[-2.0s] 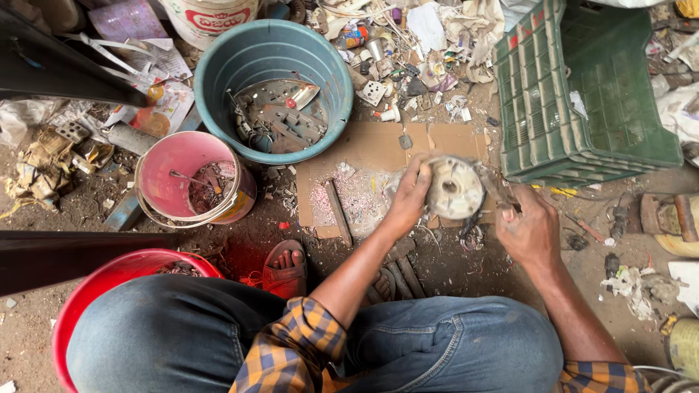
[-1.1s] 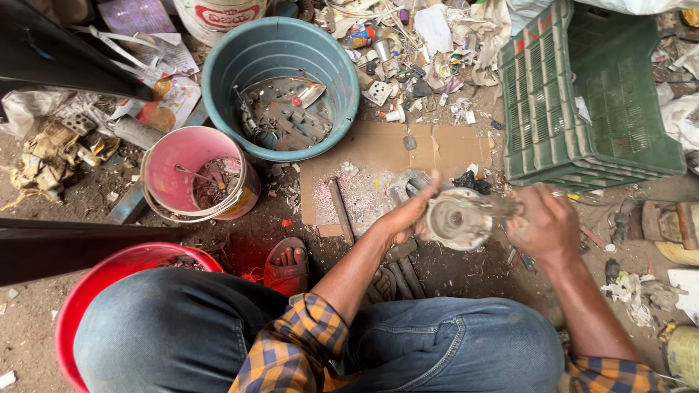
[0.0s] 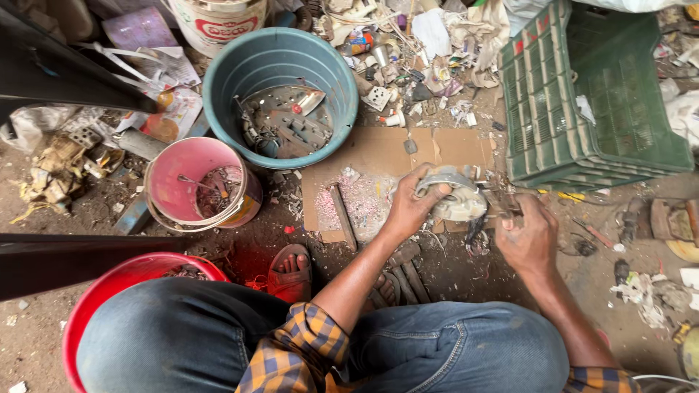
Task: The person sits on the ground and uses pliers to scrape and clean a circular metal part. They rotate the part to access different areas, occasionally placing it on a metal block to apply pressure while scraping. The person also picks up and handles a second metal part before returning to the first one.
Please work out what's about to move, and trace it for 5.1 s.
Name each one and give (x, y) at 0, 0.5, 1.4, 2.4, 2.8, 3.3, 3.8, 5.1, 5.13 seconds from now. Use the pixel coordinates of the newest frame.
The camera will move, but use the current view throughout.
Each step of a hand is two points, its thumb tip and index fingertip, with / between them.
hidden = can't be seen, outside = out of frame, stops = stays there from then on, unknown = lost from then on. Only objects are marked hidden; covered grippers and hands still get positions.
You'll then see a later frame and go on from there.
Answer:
round metal housing: (452, 196) (455, 225) (427, 210) (415, 217) (398, 223) (371, 196) (419, 203) (404, 176) (402, 174)
pliers with pink-red handles: (506, 210) (509, 231) (440, 237) (432, 238) (425, 240) (418, 241) (406, 243) (401, 238) (400, 235)
left hand: (448, 189)/(446, 181) (463, 200)/(460, 229) (427, 213)/(413, 196) (410, 211)/(401, 200) (385, 209)/(388, 226) (363, 182)/(367, 182) (404, 177)/(408, 181) (386, 154)/(396, 161) (384, 154)/(395, 162)
right hand: (504, 211)/(510, 205) (501, 218)/(518, 201) (432, 245)/(426, 232) (430, 252)/(423, 240) (423, 254)/(418, 238) (445, 264)/(438, 253) (461, 223)/(459, 194) (401, 253)/(400, 242) (400, 252)/(399, 241)

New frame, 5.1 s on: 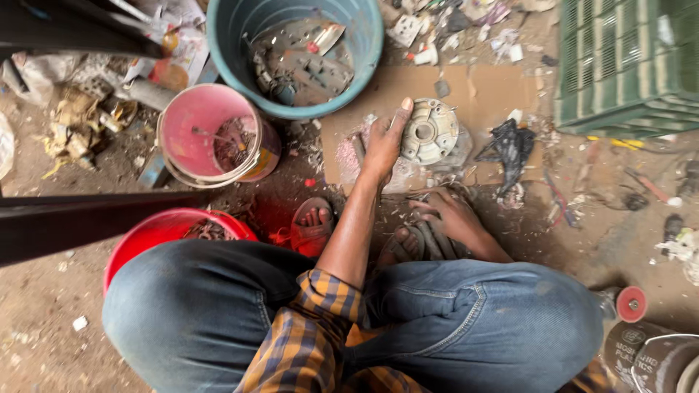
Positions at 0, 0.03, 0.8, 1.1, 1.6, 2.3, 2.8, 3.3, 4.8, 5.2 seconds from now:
round metal housing: (428, 132) (426, 131) (430, 138) (433, 142) (442, 152) (445, 155) (449, 156) (457, 152) (473, 156) (469, 148)
pliers with pink-red handles: (424, 199) (423, 196) (507, 180) (529, 197) (522, 213) (527, 212) (525, 212) (546, 198) (575, 187) (578, 179)
left hand: (408, 107)/(419, 115) (406, 108)/(418, 116) (408, 100)/(418, 116) (422, 104)/(428, 111) (448, 117)/(445, 126) (453, 123)/(448, 125) (459, 124)/(453, 129) (446, 148)/(448, 101) (478, 143)/(460, 115) (434, 176)/(462, 113)
right hand: (424, 215)/(422, 204) (422, 214)/(421, 203) (502, 222)/(489, 180) (538, 249)/(513, 215) (535, 249)/(520, 235) (542, 244)/(535, 243) (542, 247)/(546, 223) (566, 217)/(586, 193) (598, 211)/(626, 177) (594, 205)/(634, 176)

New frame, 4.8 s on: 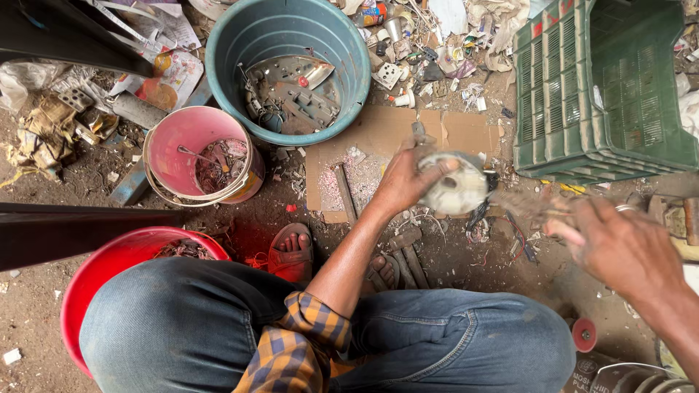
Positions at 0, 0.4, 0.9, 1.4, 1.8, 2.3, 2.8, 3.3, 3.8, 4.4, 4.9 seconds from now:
round metal housing: (452, 183) (453, 175) (460, 186) (452, 178) (449, 176) (457, 164) (452, 169) (440, 172) (444, 176) (450, 188) (447, 174)
pliers with pink-red handles: (541, 213) (543, 206) (549, 196) (553, 202) (545, 204) (554, 188) (551, 185) (537, 198) (544, 190) (546, 186) (547, 193)
left hand: (458, 172)/(440, 146) (424, 198)/(445, 144) (441, 166)/(444, 142) (434, 155)/(432, 138) (429, 143)/(448, 145) (438, 150)/(443, 155) (421, 184)/(439, 128) (431, 150)/(441, 168) (420, 193)/(439, 150) (427, 156)/(448, 151) (413, 139)/(439, 159)
right hand: (559, 234)/(580, 206) (556, 229)/(587, 205) (575, 223)/(594, 191) (581, 226)/(596, 191) (574, 226)/(586, 186) (589, 220)/(596, 182) (578, 214)/(595, 174) (554, 223)/(579, 182) (579, 217)/(589, 170) (583, 214)/(598, 170) (581, 214)/(596, 175)

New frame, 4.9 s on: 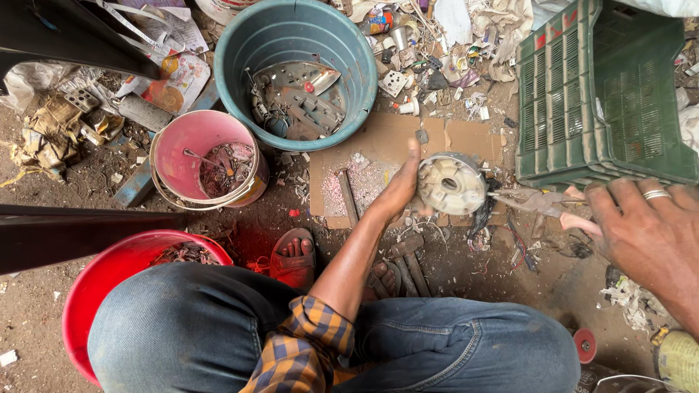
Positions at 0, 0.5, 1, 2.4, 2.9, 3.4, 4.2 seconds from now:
round metal housing: (451, 184) (441, 194) (452, 183) (454, 186) (463, 186) (454, 172) (448, 170)
pliers with pink-red handles: (552, 207) (535, 218) (548, 200) (551, 202) (556, 193) (550, 185) (545, 181)
left hand: (419, 148)/(443, 169) (426, 156)/(453, 162) (431, 170)/(443, 175) (437, 198)/(451, 156) (433, 159)/(442, 178) (435, 202)/(446, 143) (439, 194)/(442, 151)
right hand: (584, 230)/(600, 192) (585, 236)/(581, 199) (578, 229)/(599, 185) (583, 234)/(603, 190) (582, 226)/(604, 182) (586, 227)/(607, 182) (583, 220)/(599, 175)

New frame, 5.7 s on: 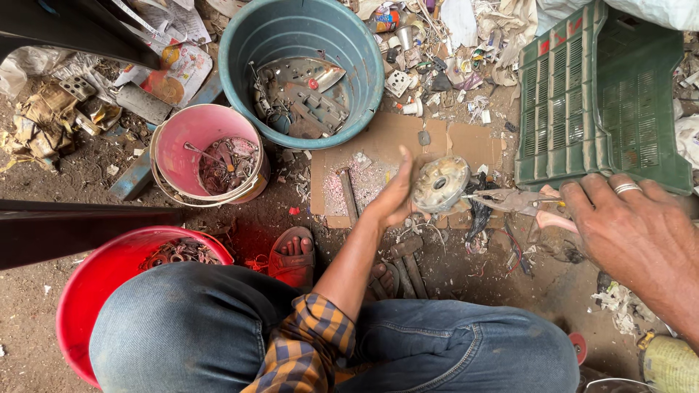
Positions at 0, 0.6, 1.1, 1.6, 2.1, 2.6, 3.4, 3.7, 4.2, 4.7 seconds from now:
round metal housing: (440, 184) (460, 187) (447, 184) (455, 198) (452, 203) (438, 205) (451, 207) (446, 215) (434, 219) (447, 225)
pliers with pink-red handles: (530, 204) (549, 190) (542, 199) (534, 205) (540, 206) (529, 217) (531, 218) (529, 219) stops
left hand: (404, 151)/(442, 157) (421, 170)/(432, 156) (390, 163)/(436, 159) (432, 218)/(451, 173) (398, 176)/(448, 177) (395, 182)/(443, 193) (417, 207)/(447, 180) (408, 191)/(441, 209) (410, 193)/(440, 204) (430, 210)/(446, 201)
right hand: (573, 222)/(581, 195) (596, 219)/(601, 181) (574, 221)/(592, 198) (575, 231)/(586, 199) (576, 227)/(588, 199) (577, 243)/(573, 205) (544, 237)/(575, 210) (541, 237)/(571, 205) (534, 238)/(564, 207) (535, 234)/(563, 207)

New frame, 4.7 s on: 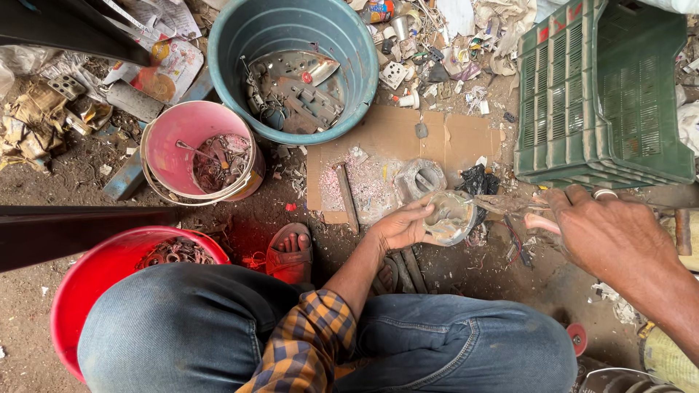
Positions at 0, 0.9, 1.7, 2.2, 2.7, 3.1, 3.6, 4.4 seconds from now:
round metal housing: (449, 217) (422, 183) (368, 177) (368, 177) (368, 177) (374, 173) (413, 191) (468, 202)
pliers with pink-red handles: (524, 211) (524, 209) (451, 237) (406, 254) (420, 256) (420, 261) (429, 267) (492, 260)
small rusty metal band: hidden (410, 221) (408, 199) (395, 209) (340, 108) hidden hidden hidden
left hand: (430, 204)/(446, 193) (404, 190)/(424, 207) (424, 208)/(413, 217) (402, 212)/(393, 208) (350, 114)/(347, 94) (376, 189)/(395, 147) (430, 207)/(420, 167) (499, 231)/(471, 170)
right hand: (534, 226)/(565, 198) (540, 230)/(573, 207) (473, 262)/(458, 241) (416, 276)/(408, 273) (414, 277)/(406, 274) (411, 282)/(406, 275) (427, 280)/(428, 270) (473, 268)/(474, 252)

